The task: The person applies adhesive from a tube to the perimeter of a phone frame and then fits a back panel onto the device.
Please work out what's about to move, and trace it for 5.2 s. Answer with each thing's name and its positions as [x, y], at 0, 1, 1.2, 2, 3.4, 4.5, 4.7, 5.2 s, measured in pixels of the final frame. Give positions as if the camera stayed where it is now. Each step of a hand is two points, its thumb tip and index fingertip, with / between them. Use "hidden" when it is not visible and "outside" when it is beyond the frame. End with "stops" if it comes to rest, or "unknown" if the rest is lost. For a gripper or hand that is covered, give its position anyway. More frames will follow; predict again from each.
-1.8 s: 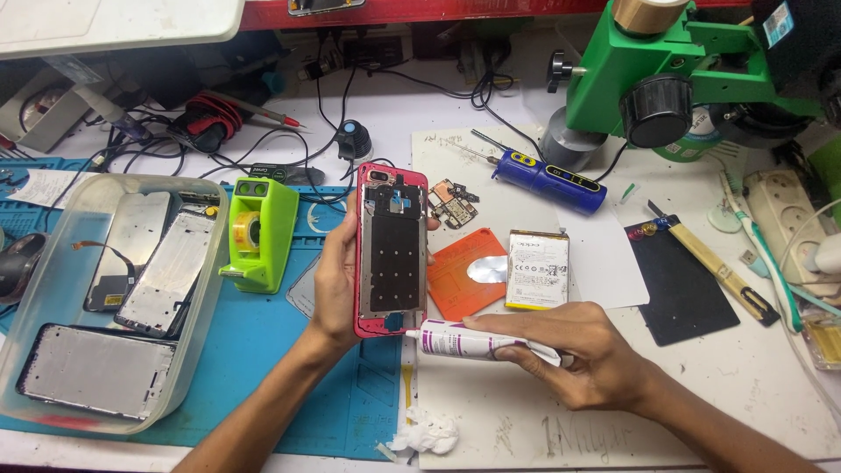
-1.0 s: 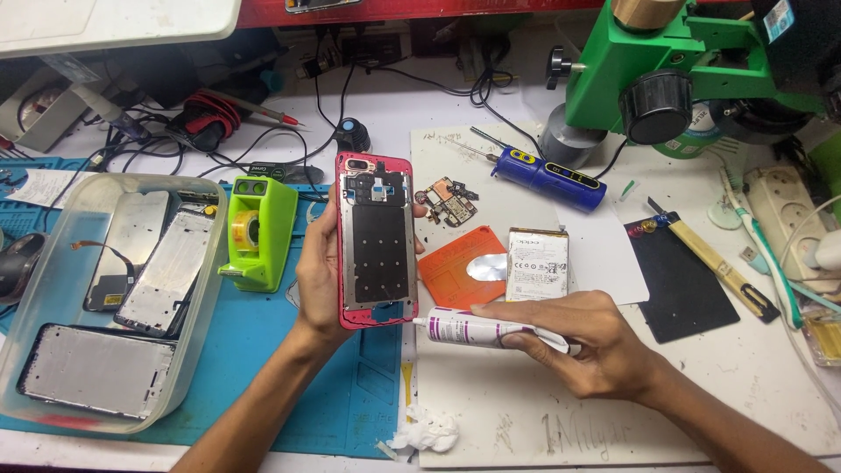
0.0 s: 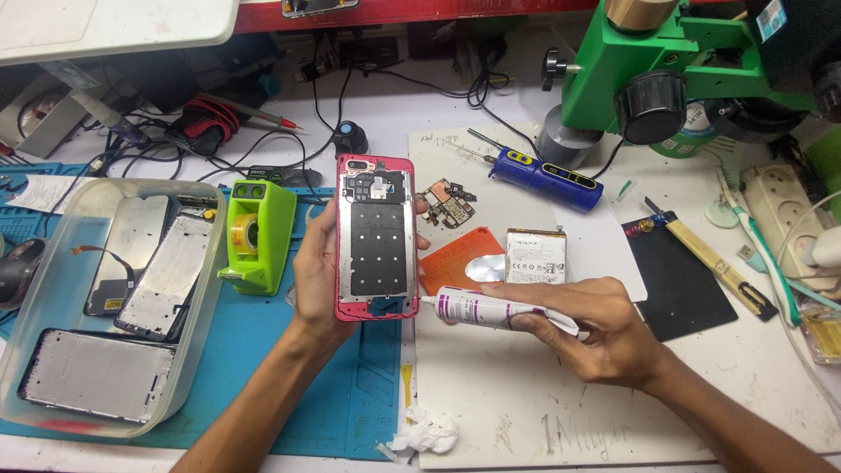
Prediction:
red phone frame: [376, 238] [382, 236] [384, 236] [387, 241] [409, 258] [419, 268] [421, 276] [422, 279]
white and purple adhesive tube: [502, 313] [509, 300] [508, 301] [509, 297] [524, 272] [541, 258] [543, 256] [545, 251]
left hand: [338, 198]/[410, 190] [404, 250]/[397, 205] [407, 248]/[401, 204] [421, 252]/[405, 211] [444, 285]/[432, 238] [452, 282]/[443, 247] [453, 282]/[445, 248] [446, 283]/[442, 249]
right hand: [518, 323]/[498, 288] [533, 311]/[505, 290] [531, 310]/[503, 288] [531, 308]/[502, 284] [550, 275]/[521, 258] [565, 262]/[538, 240] [565, 259]/[539, 238] [570, 255]/[545, 233]

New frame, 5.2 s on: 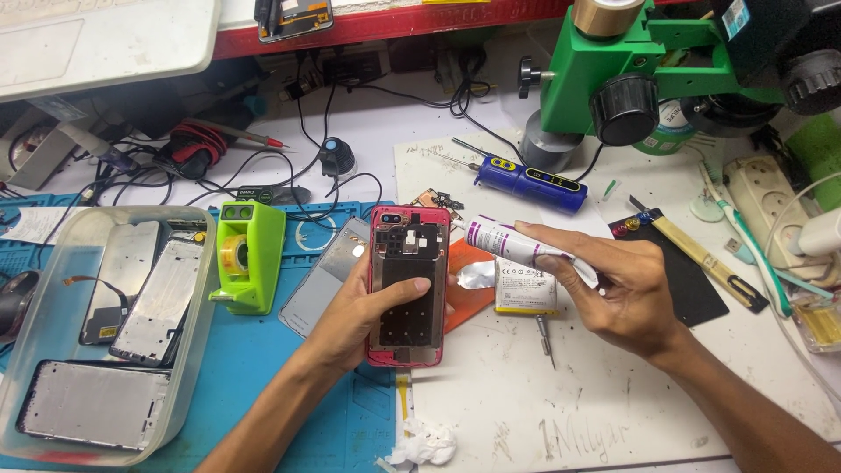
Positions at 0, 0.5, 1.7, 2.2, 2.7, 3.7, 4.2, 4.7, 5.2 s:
red phone frame: [407, 285] [410, 288] [423, 301] [430, 309] [433, 310] [401, 280] [397, 277] stops
white and purple adhesive tube: [526, 251] [529, 248] [522, 259] [518, 263] [516, 266] [597, 172] [508, 259] [505, 269] [501, 280]
left hand: [430, 288]/[426, 255] [442, 295]/[438, 257] [454, 321]/[455, 276] [456, 319]/[462, 276] [461, 321]/[468, 277] [392, 241]/[432, 251] [346, 223]/[424, 231] [349, 225]/[429, 233] [347, 225]/[414, 226]
right hand: [550, 254]/[524, 233] [552, 252]/[529, 233] [549, 261]/[522, 241] [540, 265]/[512, 242] [536, 266]/[508, 247] [633, 184]/[607, 175] [524, 269]/[502, 242] [522, 280]/[499, 251] [518, 289]/[497, 262]

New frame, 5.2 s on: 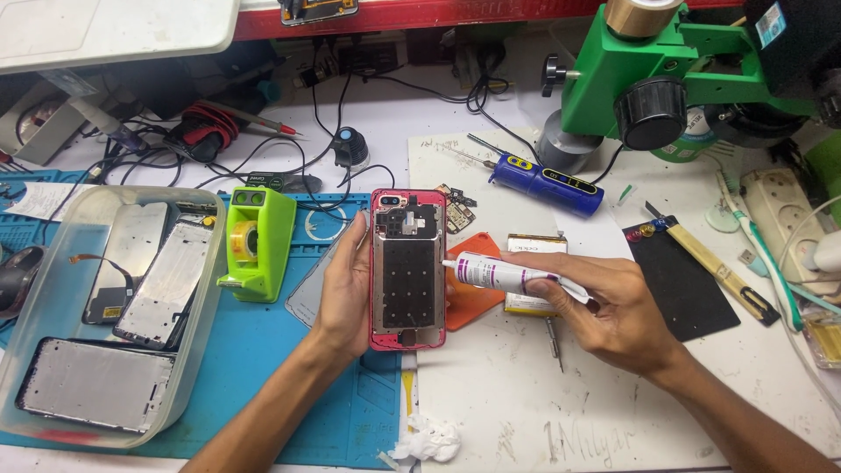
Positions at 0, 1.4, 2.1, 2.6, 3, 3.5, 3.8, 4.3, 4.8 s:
red phone frame: [407, 269] [393, 260] [446, 303] [445, 300] [446, 299] [444, 294] [443, 290] [440, 287] [438, 283]
white and purple adhesive tube: [516, 279] [503, 318] [509, 286] [507, 293] [504, 298] [503, 306] [501, 307] [496, 316] [495, 323]
left hand: [363, 216]/[429, 219] [348, 214]/[414, 212] [418, 249]/[474, 249] [416, 249]/[473, 249] [416, 248]/[471, 249] [412, 245]/[461, 239] [411, 243]/[457, 237] [411, 238]/[471, 244] [408, 235]/[467, 240]
right hand: [534, 288]/[513, 260] [521, 323]/[491, 297] [527, 300]/[506, 271] [525, 304]/[503, 276] [522, 311]/[499, 280] [518, 317]/[496, 286] [517, 318]/[495, 286] [514, 327]/[493, 294] [514, 334]/[488, 304]

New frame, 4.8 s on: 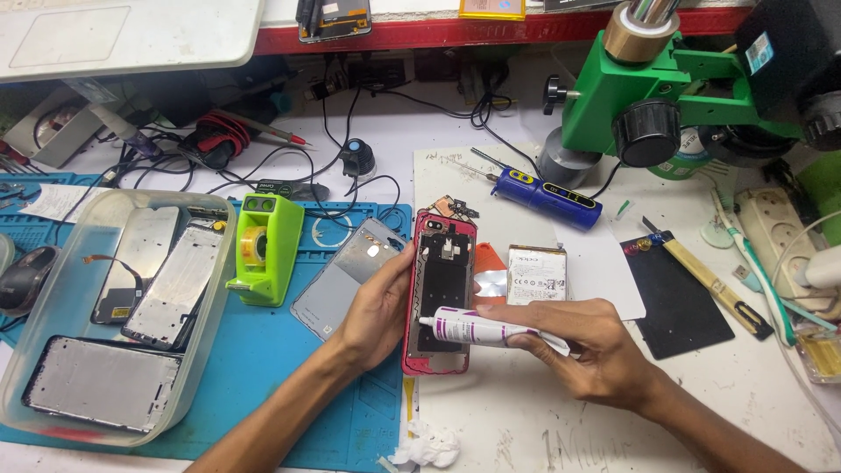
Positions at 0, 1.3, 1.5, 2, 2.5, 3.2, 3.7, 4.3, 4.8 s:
red phone frame: [440, 293] [436, 287] [434, 287] [427, 282] [425, 281] [438, 305] [439, 308] [433, 298] [431, 293]
white and purple adhesive tube: [495, 332] [488, 352] [486, 355] [488, 357] [491, 355] [551, 259] [548, 263] [556, 258] [553, 260]
left hand: [411, 245]/[469, 251] [404, 242]/[458, 240] [401, 243]/[453, 236] [392, 237]/[442, 232] [392, 237]/[448, 234] [418, 256]/[479, 276] [423, 260]/[487, 272] [406, 248]/[464, 258] [402, 246]/[460, 256]
right hand: [514, 344]/[489, 314] [509, 361]/[482, 333] [505, 367]/[478, 339] [508, 366]/[481, 338] [510, 364]/[484, 335] [571, 269]/[552, 243] [564, 273]/[547, 248] [571, 267]/[553, 243] [569, 269]/[554, 242]

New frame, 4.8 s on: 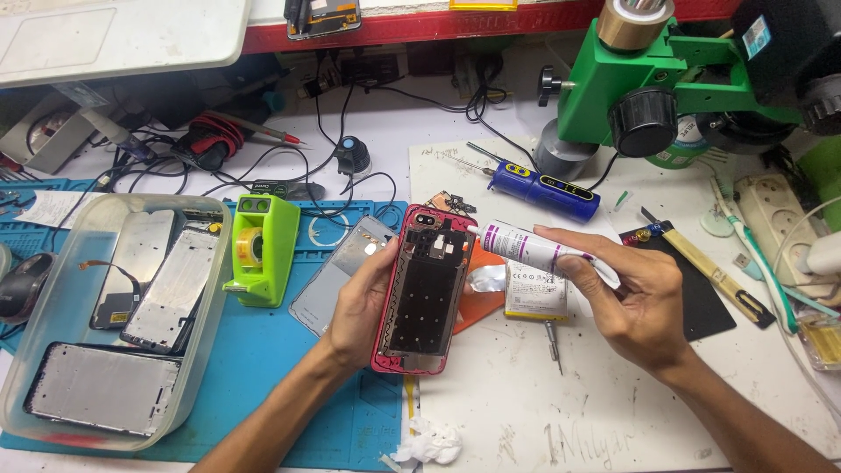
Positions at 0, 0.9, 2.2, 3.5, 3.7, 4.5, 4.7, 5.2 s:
red phone frame: [424, 289] [388, 254] [250, 170] [429, 249] [439, 250] [444, 256] stops
white and purple adhesive tube: [544, 252] [540, 219] [492, 239] stops
red phone back panel with gray inside: [342, 275] [342, 275] [327, 277] [523, 206] [472, 224] [445, 246] [440, 247] [436, 248]
left hand: [393, 242]/[452, 251] [351, 209]/[420, 223] [180, 153]/[255, 117] [394, 228]/[420, 184] [416, 251]/[425, 197] [426, 277]/[429, 197] stops
right hand: [561, 261]/[546, 235] [558, 235]/[541, 192] [360, 253]/[387, 221] [548, 237]/[538, 162] [491, 296]/[492, 216] [462, 318]/[464, 247] [456, 322]/[458, 249] [447, 324]/[451, 253]

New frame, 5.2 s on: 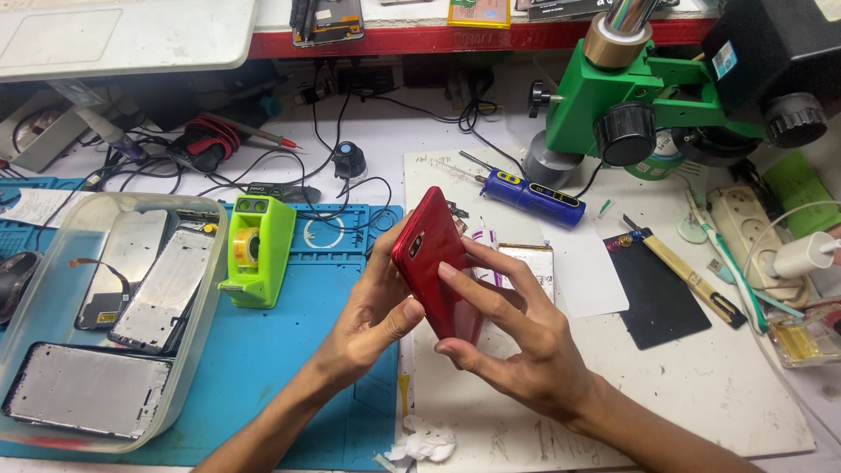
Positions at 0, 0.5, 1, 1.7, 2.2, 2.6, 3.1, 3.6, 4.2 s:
red phone frame: [436, 277] [435, 285] [463, 334] [470, 321] [417, 271] [418, 275] [405, 250] [295, 286] [67, 307]
red phone back panel with gray inside: [442, 275] [437, 283] [463, 334] [470, 321] [417, 271] [418, 275] [405, 250] [295, 286] [67, 307]
left hand: [420, 302]/[422, 216] [407, 292]/[440, 240] [471, 336]/[493, 309] [480, 339]/[493, 265] [428, 269]/[437, 237] [431, 270]/[443, 237] [399, 232]/[397, 209] [281, 278]/[284, 219] [59, 290]/[30, 261]
right hand: [443, 344]/[448, 274] [438, 349]/[444, 273] [506, 287]/[485, 274] [514, 270]/[492, 259] [443, 375]/[447, 334] [443, 345]/[418, 336] [455, 316]/[400, 311] [325, 239]/[318, 178] [173, 224]/[165, 223]

